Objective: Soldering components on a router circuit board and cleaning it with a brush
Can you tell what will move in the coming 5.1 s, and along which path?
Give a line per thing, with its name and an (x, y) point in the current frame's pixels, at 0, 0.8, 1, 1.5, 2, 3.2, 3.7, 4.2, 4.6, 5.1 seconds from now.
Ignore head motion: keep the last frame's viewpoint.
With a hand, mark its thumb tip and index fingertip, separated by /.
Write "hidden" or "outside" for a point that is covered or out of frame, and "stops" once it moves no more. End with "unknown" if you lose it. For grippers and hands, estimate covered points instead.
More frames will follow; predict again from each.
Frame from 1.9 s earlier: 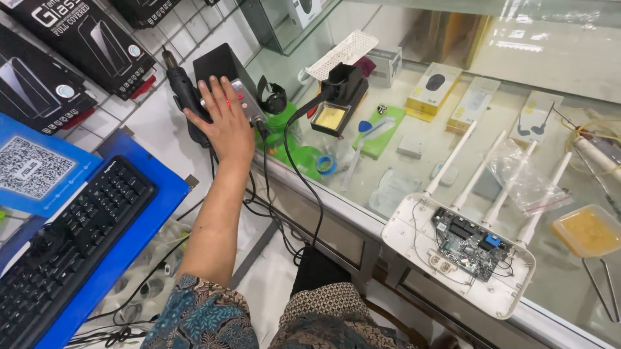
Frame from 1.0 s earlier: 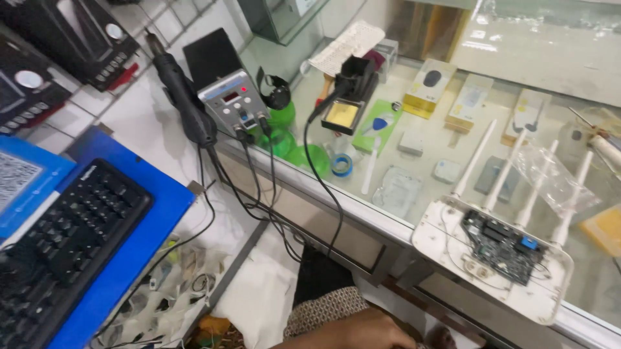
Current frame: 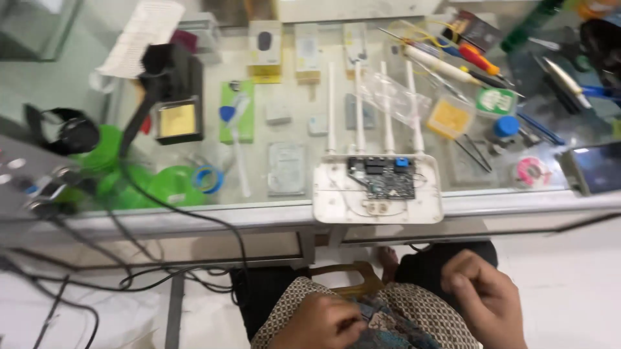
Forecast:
open white router with four antennas: (376, 181) (360, 174) (358, 174) (355, 172) (352, 169) (359, 175) (359, 175) (359, 175) (359, 175) (358, 150)
wooden paintbrush with red handle tip: (146, 111) (146, 111) (146, 111) (146, 111) (146, 111) (146, 111) (120, 84) outside (285, 174) (269, 157)
left hand: (363, 321)/(350, 327) (309, 215)/(296, 187) (307, 214)/(293, 187) (295, 181)/(291, 164) (284, 182)/(284, 166) (84, 73)/(99, 74) (129, 93)/(103, 92) outside (307, 206)/(303, 191) (293, 191)/(286, 169)
right hand: (460, 278)/(464, 292) (419, 218)/(424, 183) (416, 217)/(422, 181) (410, 217)/(419, 179) (550, 164)/(548, 161) unknown

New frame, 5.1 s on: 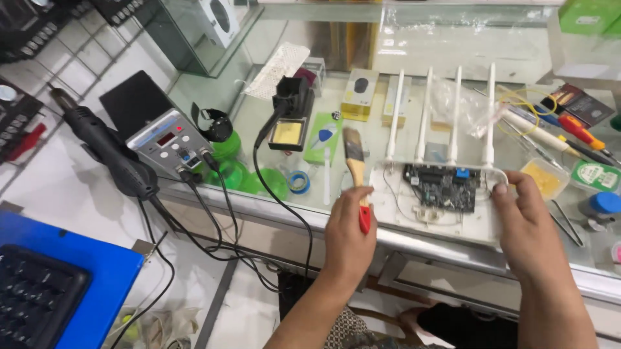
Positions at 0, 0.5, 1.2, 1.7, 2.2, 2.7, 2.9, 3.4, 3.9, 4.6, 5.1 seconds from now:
open white router with four antennas: (437, 191) (463, 176) (447, 195) (446, 192) (453, 190) (450, 193) (446, 194) (447, 195) (451, 193) stops
wooden paintbrush with red handle tip: (358, 177) (359, 204) (422, 120) (356, 81) (429, 229) (462, 216) (423, 209) (447, 208) (409, 210) (464, 215) (414, 237)
clear plastic zip bag: (466, 109) (466, 109) (463, 138) (379, 70) (365, 82) stops
left hand: (370, 211)/(371, 190) (354, 230)/(347, 195) (426, 149)/(435, 133) (371, 100)/(363, 91) (449, 228)/(448, 215) (490, 208)/(489, 210) (438, 194)/(436, 208) (486, 203)/(476, 208) (418, 194)/(414, 218) (490, 212)/(487, 215) (443, 225)/(428, 246)
right hand: (502, 187)/(495, 184) (539, 191)/(522, 183) (527, 197)/(511, 187) (526, 196)/(509, 185) (534, 192)/(514, 184) stops

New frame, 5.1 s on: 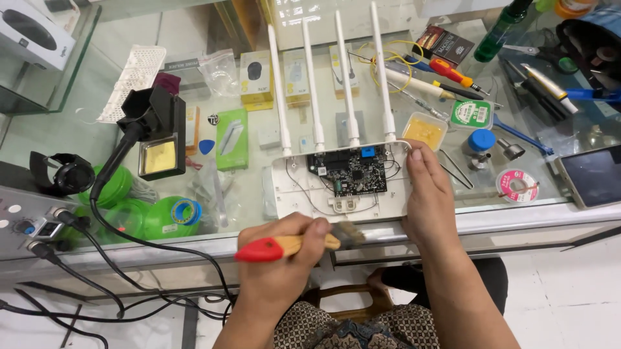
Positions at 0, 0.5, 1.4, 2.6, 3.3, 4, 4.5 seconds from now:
wooden paintbrush with red handle tip: (301, 244) (238, 251) (248, 257) (307, 246) (282, 253) (351, 218) (239, 269)
left hand: (323, 223)/(321, 246) (237, 223)/(264, 227) (248, 233)/(264, 223) (326, 230)/(319, 217) (314, 234)/(293, 216) (381, 214)/(364, 193) (221, 257)/(273, 244)

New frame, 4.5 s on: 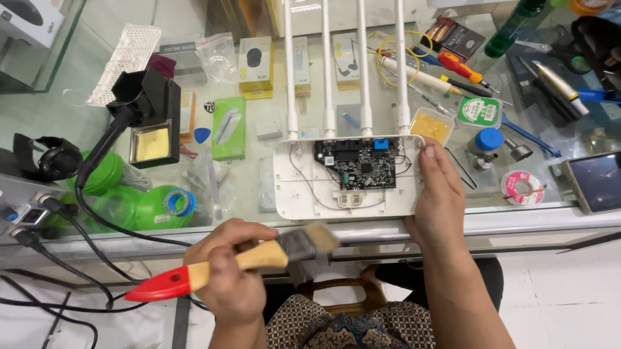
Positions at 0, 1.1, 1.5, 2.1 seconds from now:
wooden paintbrush with red handle tip: (238, 263) (265, 241) (320, 228) (356, 228)
left hand: (219, 250)/(274, 237) (283, 232)/(283, 207) (337, 216)/(341, 204) (377, 218)/(382, 214)

